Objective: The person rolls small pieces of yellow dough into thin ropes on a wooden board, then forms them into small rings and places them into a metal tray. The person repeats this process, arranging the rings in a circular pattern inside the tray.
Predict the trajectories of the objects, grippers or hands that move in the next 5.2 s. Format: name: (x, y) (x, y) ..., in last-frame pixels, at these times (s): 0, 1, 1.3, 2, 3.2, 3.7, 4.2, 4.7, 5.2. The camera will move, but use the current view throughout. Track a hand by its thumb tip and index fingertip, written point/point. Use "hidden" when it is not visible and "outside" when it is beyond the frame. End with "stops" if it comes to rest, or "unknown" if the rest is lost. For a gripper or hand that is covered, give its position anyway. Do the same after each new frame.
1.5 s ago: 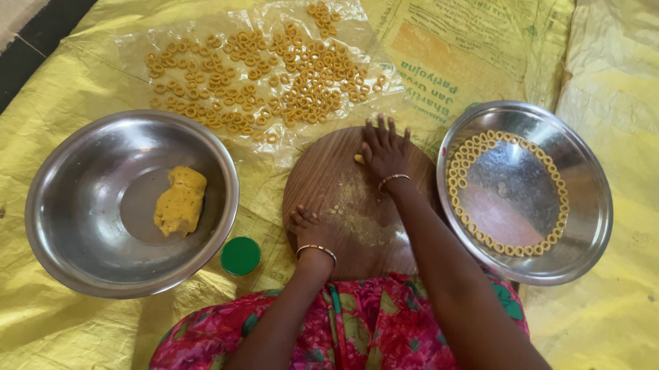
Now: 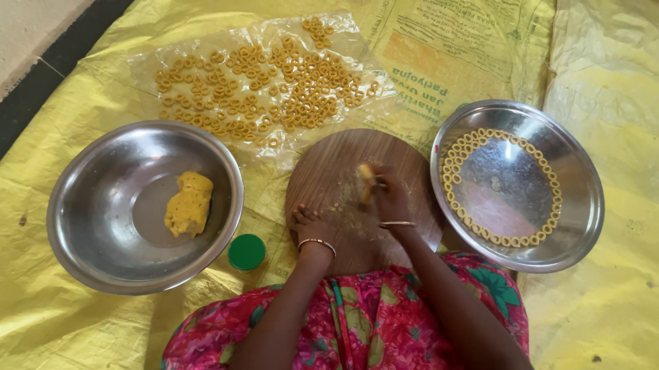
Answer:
yellow dough piece: (367, 180) (375, 206) (367, 196) (372, 212) (372, 213) (386, 210) (365, 168) (377, 216) (369, 195)
right hand: (372, 185)/(369, 172) (371, 230)/(361, 206) (354, 204)/(346, 178) (373, 244)/(369, 213) (358, 230)/(358, 202) (385, 220)/(382, 200) (338, 165)/(346, 137) (366, 236)/(356, 211) (348, 189)/(349, 161)

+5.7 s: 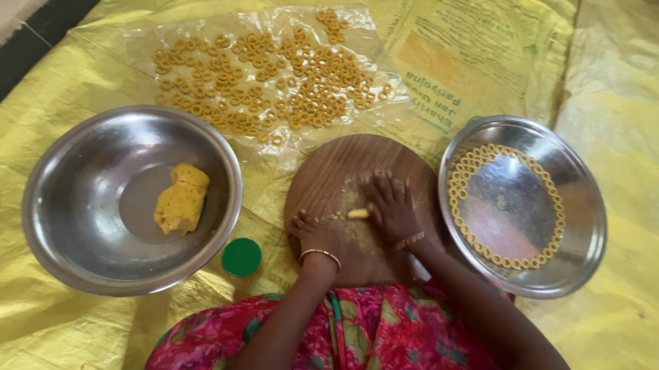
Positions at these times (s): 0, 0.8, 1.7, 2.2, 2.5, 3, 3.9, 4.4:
yellow dough piece: (371, 212) (363, 211) (371, 199) (364, 174) (363, 201) (370, 211) (371, 228) (353, 174)
right hand: (370, 208)/(368, 181) (374, 230)/(362, 211) (350, 201)/(354, 172) (351, 156)/(356, 131) (336, 188)/(345, 160) (382, 214)/(379, 199) (363, 265)/(364, 231) (339, 150)/(346, 124)

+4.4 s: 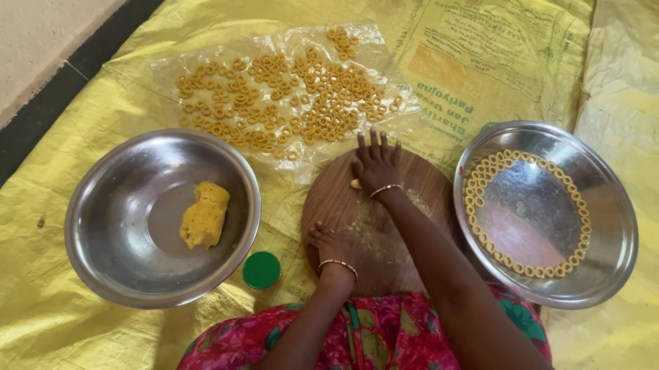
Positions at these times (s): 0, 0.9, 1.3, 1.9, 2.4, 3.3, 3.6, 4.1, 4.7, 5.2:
yellow dough piece: (371, 181) (373, 230) (376, 228) (404, 217) (402, 219) (397, 217) (389, 234) (392, 223) (381, 225) (382, 222)
left hand: (348, 243)/(331, 228) (376, 236)/(370, 217) (376, 228)/(369, 222) (308, 187)/(308, 176) (340, 189)/(351, 169) (342, 252)/(343, 219) (343, 251)/(342, 221) (346, 246)/(345, 219) stops
right hand: (356, 158)/(361, 133) (380, 240)/(374, 223) (378, 234)/(378, 223) (410, 214)/(401, 206) (394, 228)/(391, 214) (393, 227)/(385, 212) (383, 259)/(387, 233) (370, 234)/(379, 204) (357, 238)/(368, 205) (369, 233)/(384, 201)

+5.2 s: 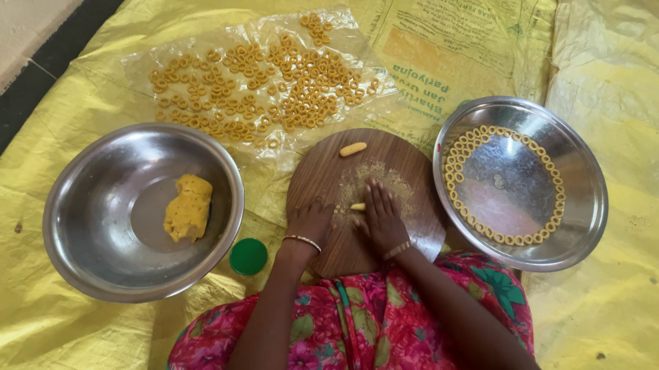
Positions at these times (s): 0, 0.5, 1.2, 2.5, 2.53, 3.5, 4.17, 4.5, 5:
yellow dough piece: (368, 207) (377, 224) (379, 218) (365, 211) (365, 215) (361, 221) (361, 223) (356, 204) (367, 221)
left hand: (333, 227)/(331, 206) (332, 230)/(330, 209) (332, 230)/(327, 213) (321, 219)/(326, 188) (321, 218)/(326, 187) (321, 211)/(317, 181) stops
right hand: (356, 218)/(369, 186) (367, 264)/(382, 222) (367, 251)/(381, 211) (330, 238)/(339, 201) (333, 246)/(340, 209) (328, 263)/(332, 226) (334, 259)/(343, 221) (331, 218)/(340, 183) (355, 258)/(366, 221)

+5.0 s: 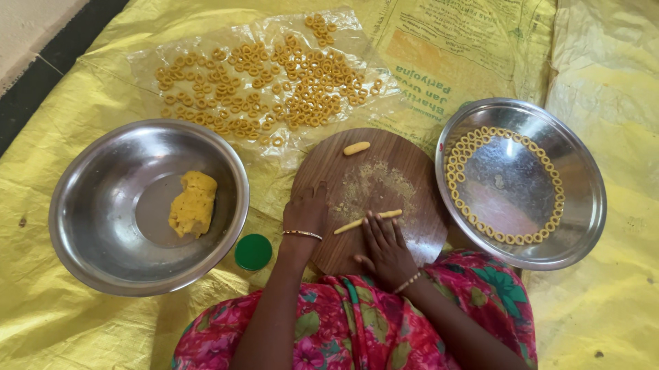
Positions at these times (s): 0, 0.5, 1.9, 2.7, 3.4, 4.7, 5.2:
yellow dough piece: (368, 219) (368, 209) (379, 187) (381, 185) (381, 184) (383, 210) (376, 208)
right hand: (356, 256)/(367, 219) (355, 233)/(368, 195) (377, 194)/(395, 160) (378, 187)/(398, 151) (370, 195)/(390, 160) (357, 251)/(367, 212) (340, 248)/(351, 209)

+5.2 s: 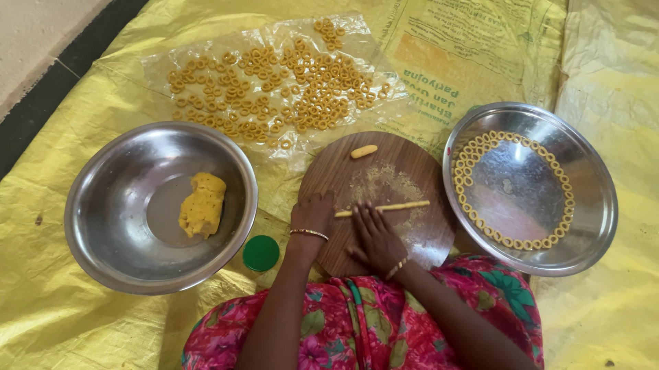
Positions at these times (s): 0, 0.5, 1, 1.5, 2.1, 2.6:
yellow dough piece: (382, 208) (379, 191) (383, 213) (378, 206) (380, 217) (377, 218)
left hand: (332, 209)/(331, 193) (335, 206)/(329, 194) (332, 205)/(329, 191) (331, 203)/(328, 186) (377, 250)/(375, 211) (377, 253)/(374, 213)
right hand: (347, 247)/(357, 209) (333, 208)/(344, 174) (340, 254)/(348, 216) (327, 243)/(334, 207) (389, 223)/(388, 213) (392, 223)/(396, 214)

